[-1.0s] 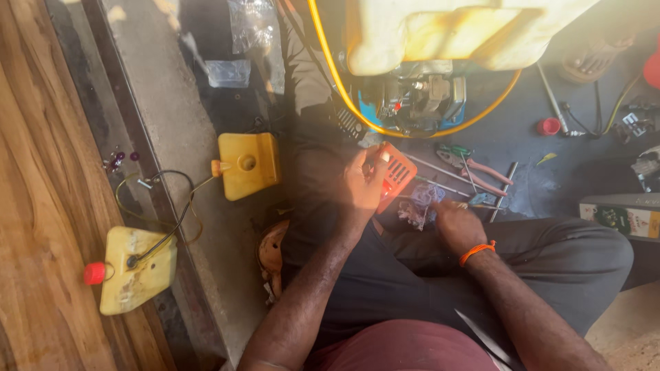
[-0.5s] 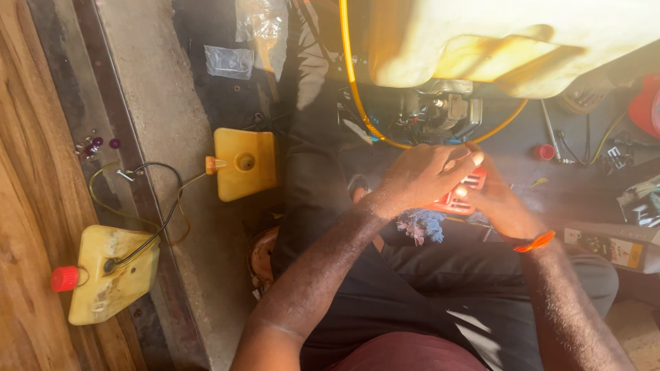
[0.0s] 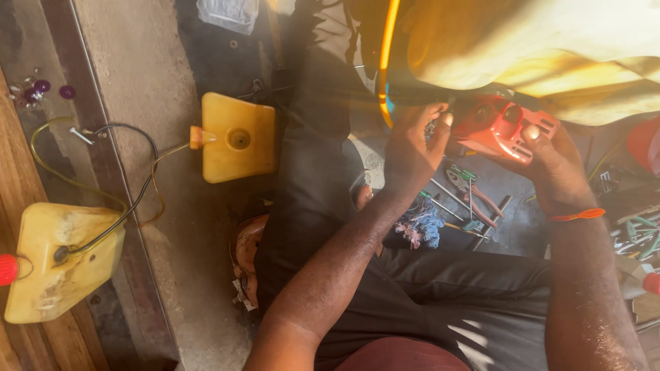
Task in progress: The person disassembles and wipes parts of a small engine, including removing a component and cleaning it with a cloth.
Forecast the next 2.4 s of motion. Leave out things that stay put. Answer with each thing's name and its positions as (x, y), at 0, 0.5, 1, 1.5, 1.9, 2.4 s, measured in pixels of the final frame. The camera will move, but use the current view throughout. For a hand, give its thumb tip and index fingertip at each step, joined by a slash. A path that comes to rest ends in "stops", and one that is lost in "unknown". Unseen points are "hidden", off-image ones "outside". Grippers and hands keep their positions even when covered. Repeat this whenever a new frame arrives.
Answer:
orange vented engine cover: (503, 129) (502, 123) (500, 115) (501, 118) (505, 120) (505, 123)
left hand: (448, 119)/(443, 104) (468, 133)/(461, 118) (477, 149)/(463, 116) (486, 156)/(471, 118) (467, 132)/(468, 130) (465, 132)/(465, 131)
right hand: (530, 129)/(511, 109) (522, 117)/(515, 105) (522, 108)/(509, 96) (525, 110)/(516, 98) stops

